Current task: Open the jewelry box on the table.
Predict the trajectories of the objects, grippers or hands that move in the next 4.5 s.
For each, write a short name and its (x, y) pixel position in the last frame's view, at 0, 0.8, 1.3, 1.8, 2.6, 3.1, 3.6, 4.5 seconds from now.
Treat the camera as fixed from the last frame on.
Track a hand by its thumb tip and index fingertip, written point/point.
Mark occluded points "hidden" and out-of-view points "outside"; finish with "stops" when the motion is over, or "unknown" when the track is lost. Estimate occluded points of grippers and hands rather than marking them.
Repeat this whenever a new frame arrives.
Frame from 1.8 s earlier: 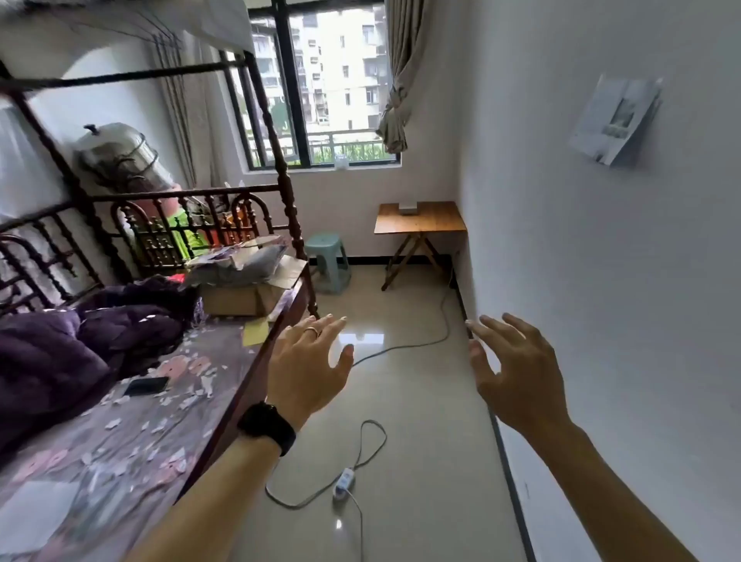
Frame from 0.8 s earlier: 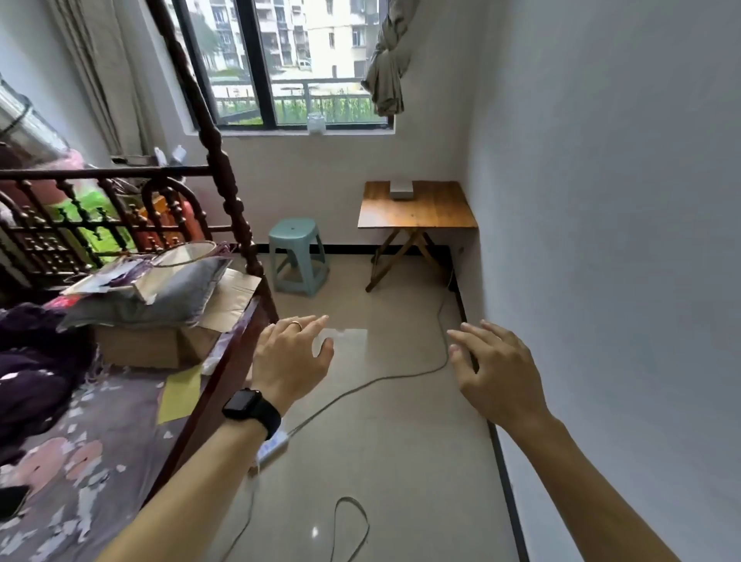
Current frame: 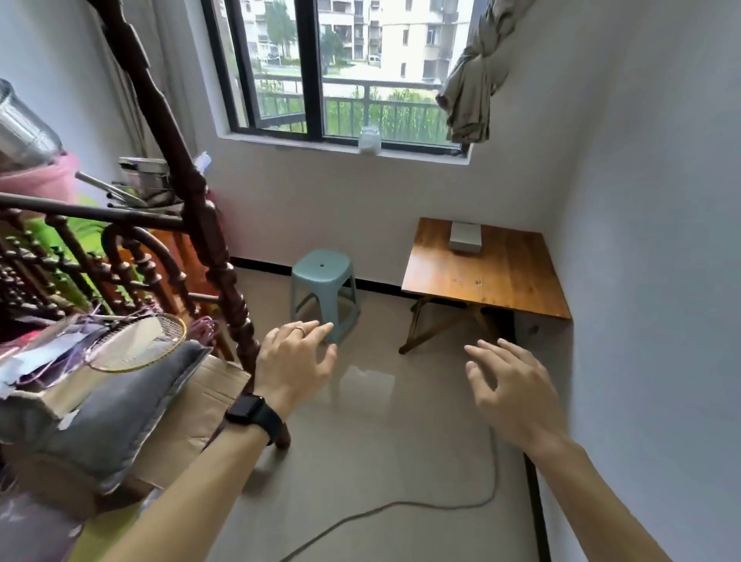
gray jewelry box: (465, 236) (465, 236) (465, 236) (465, 236) (465, 236) (465, 236) (461, 236) (432, 245)
left hand: (330, 344)/(327, 319) (357, 208)/(353, 201) (351, 184)/(351, 180) (387, 179)/(390, 177) (446, 204)/(452, 209) (453, 223)/(460, 224) (449, 226)/(457, 226) (420, 237)/(431, 234)
right hand: (472, 365)/(468, 345) (423, 215)/(422, 212) (407, 190)/(408, 190) (420, 188)/(422, 190) (446, 210)/(450, 215) (450, 230)/(458, 233) (442, 237)/(454, 238) (415, 244)/(424, 247)

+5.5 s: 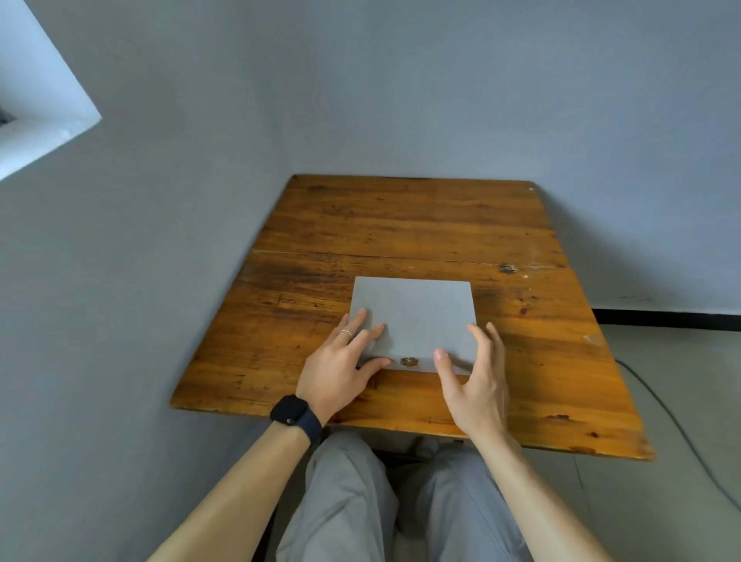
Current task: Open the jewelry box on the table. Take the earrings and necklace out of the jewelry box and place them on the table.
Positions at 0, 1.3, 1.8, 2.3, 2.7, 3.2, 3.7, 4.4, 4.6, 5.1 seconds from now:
gray jewelry box: (413, 322) (402, 266) stops
blue feather earring: hidden (375, 225) (375, 225) (375, 225) (375, 225) (371, 223) (381, 245) (391, 378) (381, 370) (308, 377)
blue feather earring: hidden (383, 229) (383, 229) (383, 229) (383, 229) (382, 223) (390, 248) (406, 373) (395, 373) (364, 372)
left hand: (386, 358)/(379, 323) (360, 190)/(354, 186) (362, 211)/(348, 195) (366, 313)/(349, 282) (372, 316)/(346, 284) (370, 318)/(345, 285) (355, 297)/(337, 272) (380, 342)/(395, 344) (375, 343)/(388, 344) (306, 330)/(315, 337)
right hand: (439, 353)/(471, 324) (436, 305)/(463, 286) (437, 305)/(463, 287) (397, 254)/(408, 237) (369, 206)/(377, 208) (374, 195)/(376, 196) (390, 210)/(388, 210) (397, 336)/(392, 337) (402, 338)/(396, 339) (370, 333)/(363, 333)

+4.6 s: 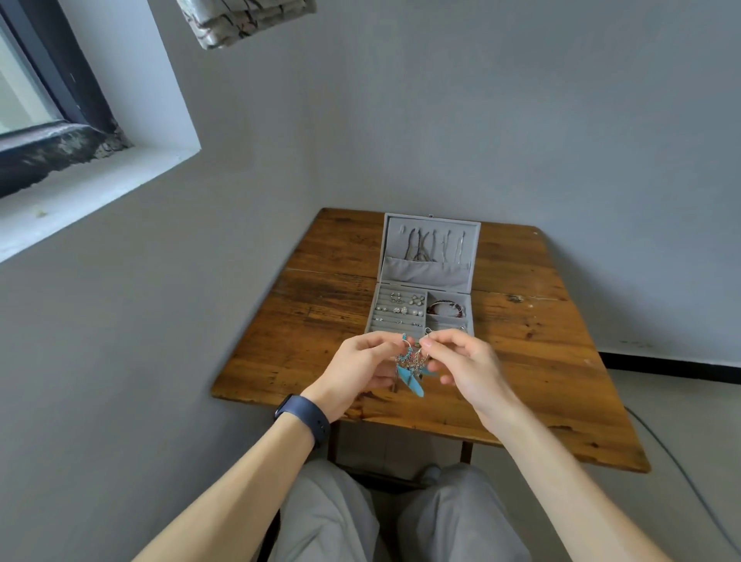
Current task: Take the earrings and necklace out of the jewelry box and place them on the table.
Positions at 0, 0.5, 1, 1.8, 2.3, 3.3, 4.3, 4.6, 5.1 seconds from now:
blue feather earring: (406, 366) (346, 367) (275, 404) (289, 385) (290, 376) stops
blue feather earring: (417, 373) (388, 372) (311, 416) (309, 386) (306, 372) stops
dark red cord necklace: (415, 245) (415, 245) (415, 245) (415, 245) (415, 245) (415, 245) (415, 245) (411, 241) (419, 226)
left hand: (403, 341)/(413, 343) (347, 325)/(353, 332) (276, 369)/(278, 374) (301, 340)/(300, 339) (291, 333)/(290, 328) (288, 349)/(289, 338) (398, 234)/(391, 200) (394, 232)/(393, 207) (397, 227)/(398, 199)
right hand: (426, 337)/(421, 339) (398, 334)/(393, 334) (295, 384)/(290, 382) (309, 344)/(306, 340) (319, 345)/(322, 327) (320, 359)/(321, 337) (420, 239)/(425, 235) (418, 234)/(423, 239) (428, 192)/(429, 195)

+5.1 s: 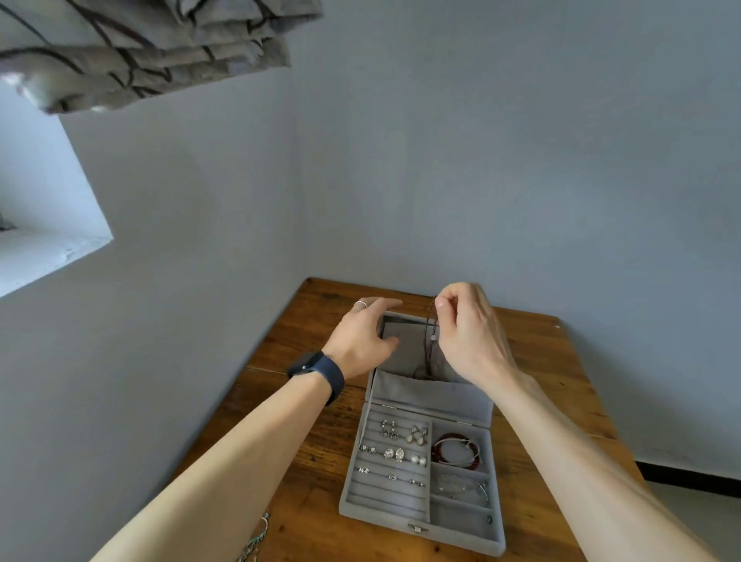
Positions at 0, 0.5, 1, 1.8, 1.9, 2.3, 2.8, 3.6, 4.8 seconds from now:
dark red cord necklace: (428, 345) (450, 350) (493, 535) outside outside outside outside outside outside
left hand: (397, 336)/(399, 296) (483, 267)/(472, 274) (531, 451)/(506, 463) (360, 505)/(367, 524) (359, 520)/(369, 540) (327, 557)/(340, 556) (309, 547)/(322, 520) (323, 488)/(331, 479) (580, 471)/(579, 472)
right hand: (443, 299)/(443, 302) (483, 246)/(482, 257) outside outside outside outside outside outside outside

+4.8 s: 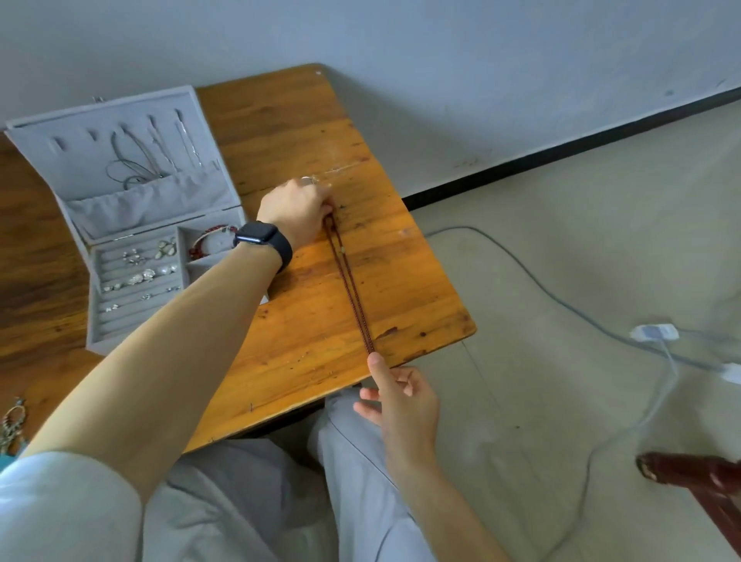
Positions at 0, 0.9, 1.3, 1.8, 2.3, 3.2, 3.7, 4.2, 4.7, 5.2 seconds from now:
necklace with round white pendant: (131, 161) (131, 161) (131, 161) (131, 161) (131, 161) (35, 82) outside (84, 290) (231, 355) (271, 351)
left hand: (325, 200)/(330, 202) (308, 220)/(312, 212) (269, 316)/(265, 281) (102, 315)/(98, 271) (52, 181)/outside (20, 136)/outside unknown
right hand: (372, 356)/(378, 379) (400, 367)/(395, 392) (333, 361)/(329, 342) (204, 275)/(202, 252) (128, 148)/(143, 138) outside unknown

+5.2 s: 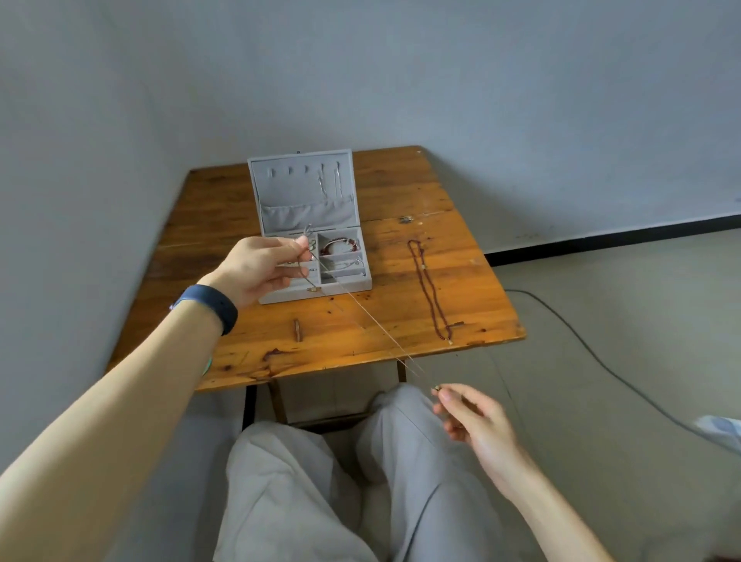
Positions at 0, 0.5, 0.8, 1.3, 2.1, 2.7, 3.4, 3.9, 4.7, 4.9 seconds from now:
necklace with round white pendant: (370, 319) (409, 279) (434, 265) (436, 292) (441, 289) (430, 232) stops
thin silver chain necklace: (322, 182) (322, 182) (322, 182) (322, 182) (322, 182) (322, 182) (322, 182) (323, 174) (311, 135) (301, 118)
left hand: (308, 241)/(310, 254) (378, 180)/(376, 185) (417, 170)/(415, 171) (429, 208)/(424, 211) (426, 215)/(424, 215) (341, 268)/(343, 245) (252, 200)/(251, 179) (273, 187)/(253, 163) (267, 122)/(250, 88) (290, 71)/(286, 52)
right hand: (443, 396)/(431, 393) (464, 378)/(461, 376) (477, 337)/(479, 333) (468, 332)/(469, 334) (479, 328)/(477, 318) (398, 269)/(392, 259) (321, 186)/(320, 175) (314, 173)/(326, 177) (310, 86)/(311, 91) (298, 66)/(299, 71)

